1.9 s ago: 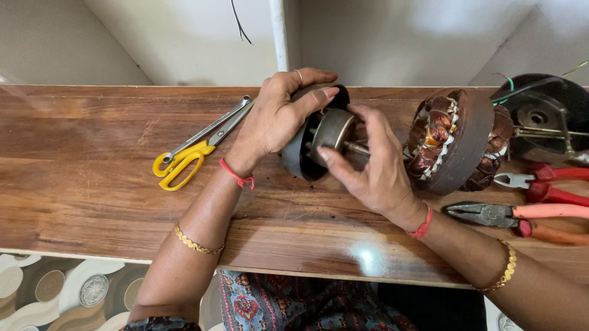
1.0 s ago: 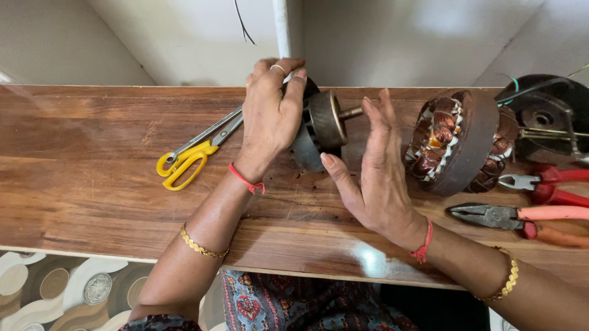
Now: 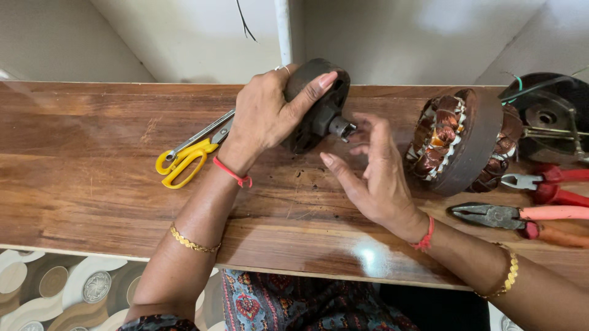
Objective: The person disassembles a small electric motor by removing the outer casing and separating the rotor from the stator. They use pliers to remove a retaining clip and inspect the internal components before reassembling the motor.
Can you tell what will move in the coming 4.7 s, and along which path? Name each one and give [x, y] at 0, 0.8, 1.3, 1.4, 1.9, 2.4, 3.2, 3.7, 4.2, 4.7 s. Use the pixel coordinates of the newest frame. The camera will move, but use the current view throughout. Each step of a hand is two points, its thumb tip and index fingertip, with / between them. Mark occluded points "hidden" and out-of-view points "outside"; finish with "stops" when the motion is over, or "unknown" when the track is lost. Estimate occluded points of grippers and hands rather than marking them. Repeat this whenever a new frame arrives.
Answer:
left hand: [333, 81]/[309, 83] [327, 86]/[309, 93] [325, 92]/[302, 101] [327, 110]/[307, 96] [320, 109]/[307, 80] [313, 106]/[305, 87] [340, 100]/[322, 52] [334, 102]/[335, 63] stops
right hand: [326, 157]/[354, 113] [331, 140]/[350, 136] [328, 140]/[348, 135] [328, 138]/[348, 133] [333, 141]/[353, 133] [331, 143]/[352, 133] [333, 149]/[343, 143] [336, 132]/[343, 153] [329, 148]/[344, 136] [316, 157]/[348, 132]

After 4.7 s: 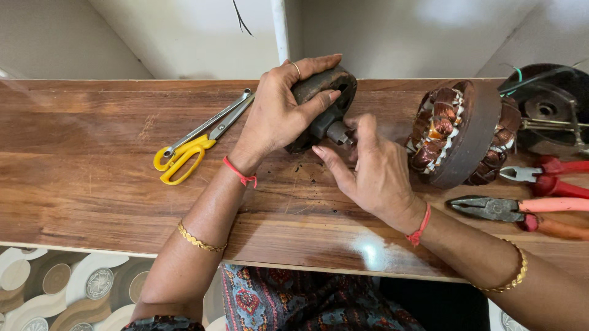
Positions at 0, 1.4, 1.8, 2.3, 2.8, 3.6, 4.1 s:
black motor casing with rotor and shaft: [322, 108] [319, 108] [319, 108] [320, 108] [318, 108] [295, 117] [299, 119]
left hand: [334, 96]/[336, 58] [333, 96]/[333, 57] [332, 95]/[335, 58] [332, 97]/[335, 59] [332, 95]/[333, 57] [263, 109]/[299, 86] [271, 113]/[302, 96]
right hand: [317, 153]/[349, 127] [331, 146]/[349, 129] [327, 143]/[358, 148] [324, 154]/[352, 129] [331, 145]/[346, 130] [300, 246]/[320, 227] [304, 244]/[321, 225]

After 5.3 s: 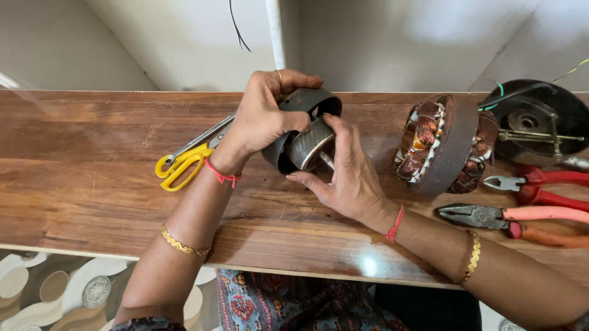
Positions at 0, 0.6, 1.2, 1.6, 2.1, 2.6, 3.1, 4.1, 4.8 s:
black motor casing with rotor and shaft: [304, 133] [307, 133] [311, 132] [310, 133] [312, 131] [315, 133] [317, 132] [307, 144] [308, 145]
left hand: [306, 120]/[319, 82] [315, 115]/[323, 86] [318, 115]/[324, 86] [318, 115]/[324, 83] [321, 114]/[323, 81] [323, 115]/[326, 80] [300, 92]/[313, 98] [282, 107]/[273, 135] [283, 107]/[271, 136]
right hand: [293, 180]/[331, 115] [297, 172]/[325, 117] [298, 163]/[335, 124] [301, 172]/[331, 122] [303, 162]/[337, 128] [307, 168]/[340, 124] [307, 170]/[341, 124] [311, 163]/[323, 138] [304, 181]/[324, 136]

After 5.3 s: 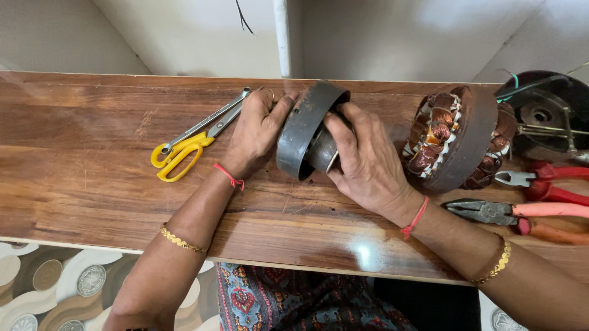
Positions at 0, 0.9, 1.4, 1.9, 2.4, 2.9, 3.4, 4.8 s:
black motor casing with rotor and shaft: [313, 131] [311, 133] [310, 132] [313, 135] [311, 144] [311, 143] [312, 144] [322, 142]
left hand: [290, 96]/[274, 126] [288, 98]/[300, 118] [282, 102]/[291, 123] [283, 103]/[290, 113] [275, 114]/[269, 138] [276, 110]/[267, 139] [282, 106]/[273, 135] [298, 123]/[290, 104]
right hand: [328, 169]/[326, 114] [307, 176]/[336, 108] [305, 171]/[333, 113] [323, 155]/[337, 122] [326, 152]/[326, 134] [326, 158]/[326, 138] [328, 162]/[334, 149] [514, 129]/[525, 104]

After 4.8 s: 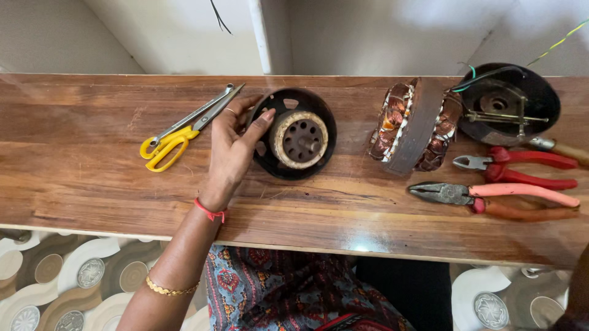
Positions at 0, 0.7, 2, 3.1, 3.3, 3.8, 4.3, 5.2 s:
black motor casing with rotor and shaft: [294, 134] [292, 124] [285, 126] [272, 131] [272, 122] stops
left hand: [267, 115]/[261, 99] [266, 123]/[258, 102] [263, 125]/[261, 115] [287, 92]/[257, 54] [290, 72]/[272, 55] [270, 66]/[286, 74] outside outside
right hand: [456, 118]/[467, 96] [454, 119]/[467, 95] [449, 107]/[462, 80] outside [371, 15]/outside [313, 19]/outside [399, 54]/outside [414, 64]/[433, 15]

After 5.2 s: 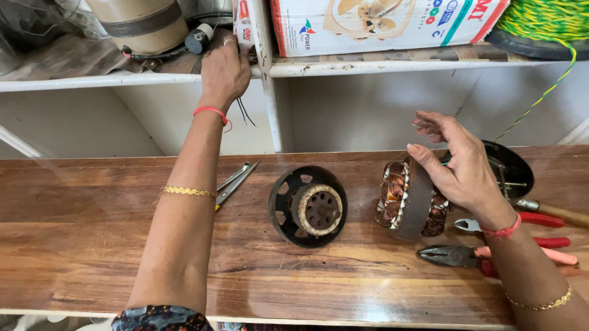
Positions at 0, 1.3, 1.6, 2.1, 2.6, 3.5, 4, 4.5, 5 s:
left hand: [244, 47]/[233, 40] [146, 60]/[139, 66] [227, 73]/[214, 55] [334, 178]/[322, 154] [392, 213]/[376, 166] [400, 190]/[389, 175] [402, 187]/[392, 172] [400, 174]/[399, 174] [399, 180]/[394, 171]
right hand: [410, 148]/[420, 112] [408, 151]/[416, 121] [409, 152]/[414, 125] [389, 194]/[385, 166] [404, 194]/[390, 174] [420, 163]/[405, 163] [417, 167]/[404, 159] [404, 164]/[396, 160] [405, 163]/[396, 160]

